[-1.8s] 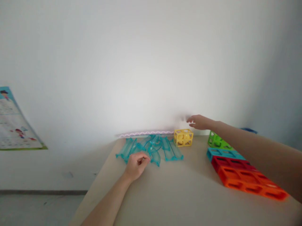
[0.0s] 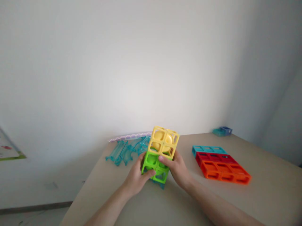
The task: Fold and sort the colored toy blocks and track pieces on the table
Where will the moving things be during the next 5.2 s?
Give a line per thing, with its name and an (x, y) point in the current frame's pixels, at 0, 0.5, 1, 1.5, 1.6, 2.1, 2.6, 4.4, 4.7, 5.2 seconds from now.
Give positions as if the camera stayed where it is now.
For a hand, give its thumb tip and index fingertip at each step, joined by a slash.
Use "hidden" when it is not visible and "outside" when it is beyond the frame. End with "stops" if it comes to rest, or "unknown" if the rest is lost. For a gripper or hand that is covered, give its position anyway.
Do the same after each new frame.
yellow cube block set: (163, 143) (188, 134) (156, 164) (166, 144) (167, 144) (162, 148) (146, 169) (110, 189) (110, 173) (144, 153)
green cube block set: (155, 167) (174, 151) (177, 200) (159, 171) (158, 170) (125, 149) (139, 148) (115, 166) (113, 155) (130, 140)
orange, red and blue block slab: (219, 165) (219, 165) (219, 165) (219, 165) (219, 165) (219, 165) (219, 165) (218, 182) (189, 208) (161, 215)
translucent teal straight track piece: (159, 183) (162, 169) hidden hidden hidden hidden (173, 156) stops
left hand: (155, 170)/(151, 153) (156, 181)/(159, 163) (149, 168)/(152, 163) (160, 178)/(153, 155) (160, 181)/(152, 153) (122, 146)/(123, 143) (138, 154)/(136, 151) (113, 174)/(116, 165) (109, 164)/(113, 164) (138, 148)/(139, 143)
right hand: (160, 157)/(160, 147) (181, 141)/(175, 137) (171, 175)/(158, 169) (163, 159)/(161, 148) (163, 157)/(160, 149) (165, 163)/(157, 157) (155, 185)/(145, 174) (209, 171)/(208, 168) (173, 198)/(173, 187) (160, 161)/(159, 151)

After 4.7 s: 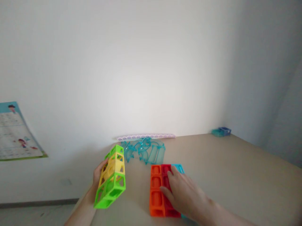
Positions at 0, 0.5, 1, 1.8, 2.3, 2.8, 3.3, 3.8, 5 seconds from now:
yellow cube block set: (113, 168) (139, 150) (143, 152) (144, 154) (142, 153) (140, 150) (130, 142) (129, 142) (93, 187)
green cube block set: (115, 152) (128, 139) (136, 136) (143, 136) (141, 134) (139, 133) (130, 129) (129, 130) (85, 176)
orange, red and blue block slab: (168, 190) (138, 185) (138, 185) (138, 185) (138, 185) (138, 185) (138, 185) (138, 185) (141, 193)
yellow and green two-cube piece: hidden hidden hidden hidden hidden (152, 167) (160, 157) (175, 174) (183, 174)
left hand: (112, 160)/(115, 160) (135, 146)/(137, 142) (144, 153)/(143, 145) (142, 154)/(141, 143) (143, 165)/(132, 139) (142, 161)/(132, 139) (129, 152)/(125, 137) (128, 149)/(124, 137) (99, 186)/(82, 179)
right hand: (163, 188)/(165, 180) (152, 156)/(153, 149) (151, 156)/(149, 159) (151, 161)/(152, 168) (151, 161)/(150, 165) (153, 159)/(148, 160) (160, 154)/(157, 153) (176, 180)/(174, 170) outside/(135, 207)

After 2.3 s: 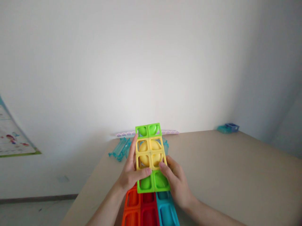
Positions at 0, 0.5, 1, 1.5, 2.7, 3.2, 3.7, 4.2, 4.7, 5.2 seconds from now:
yellow cube block set: (150, 153) (148, 150) (135, 140) (133, 140) (90, 192) (104, 194) (100, 197) stops
green cube block set: (148, 131) (146, 129) (134, 124) (132, 125) (81, 180) (91, 186) (87, 190) stops
orange, red and blue block slab: (149, 204) (149, 204) (149, 204) (149, 204) (156, 211) outside outside outside outside outside
yellow and green two-cube piece: hidden (162, 170) (171, 157) (184, 175) (197, 177) stops
left hand: (152, 168)/(135, 136) (150, 163)/(135, 136) (133, 151)/(127, 134) (131, 148)/(126, 133) (97, 191)/(77, 182) (111, 198)/(104, 188) (182, 176)/(186, 172) (183, 177)/(185, 173) stops
right hand: (159, 162)/(157, 166) (162, 160)/(155, 160) (170, 154)/(165, 152) (186, 181)/(182, 170) outside/(143, 218) outside/(158, 219) outside/(156, 206) outside/(161, 217) outside/(160, 215) outside/(183, 225)

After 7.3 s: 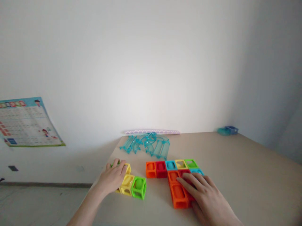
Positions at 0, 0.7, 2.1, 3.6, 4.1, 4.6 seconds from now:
yellow cube block set: (125, 180) (143, 180) (131, 178) (125, 176) stops
green cube block set: (113, 167) (130, 182) (122, 176) (114, 175) stops
left hand: (122, 171)/(126, 169) (138, 171)/(140, 169) (129, 171)/(135, 168) (184, 179)/(191, 178) (183, 178)/(191, 177) (183, 178)/(190, 175)
right hand: (199, 197)/(177, 180) (198, 202)/(176, 180) (156, 191)/(145, 174) (191, 210)/(183, 201) (192, 214)/(187, 210) unknown

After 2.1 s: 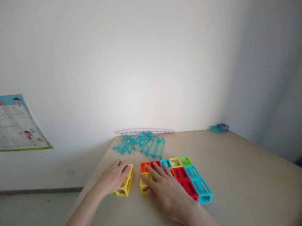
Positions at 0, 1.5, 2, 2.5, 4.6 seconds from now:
yellow cube block set: (126, 180) (119, 179) (119, 179) (119, 179) (169, 225)
green cube block set: (115, 180) (106, 179) (106, 179) (106, 179) (187, 190)
orange, red and blue block slab: (186, 184) (185, 187) (185, 190) hidden (164, 186)
left hand: (123, 173)/(130, 169) (180, 178)/(186, 176) (179, 177)/(186, 176) (179, 177)/(185, 174) (165, 207)/(150, 182)
right hand: (152, 193)/(140, 175) (187, 210)/(179, 201) (189, 214)/(183, 210) unknown

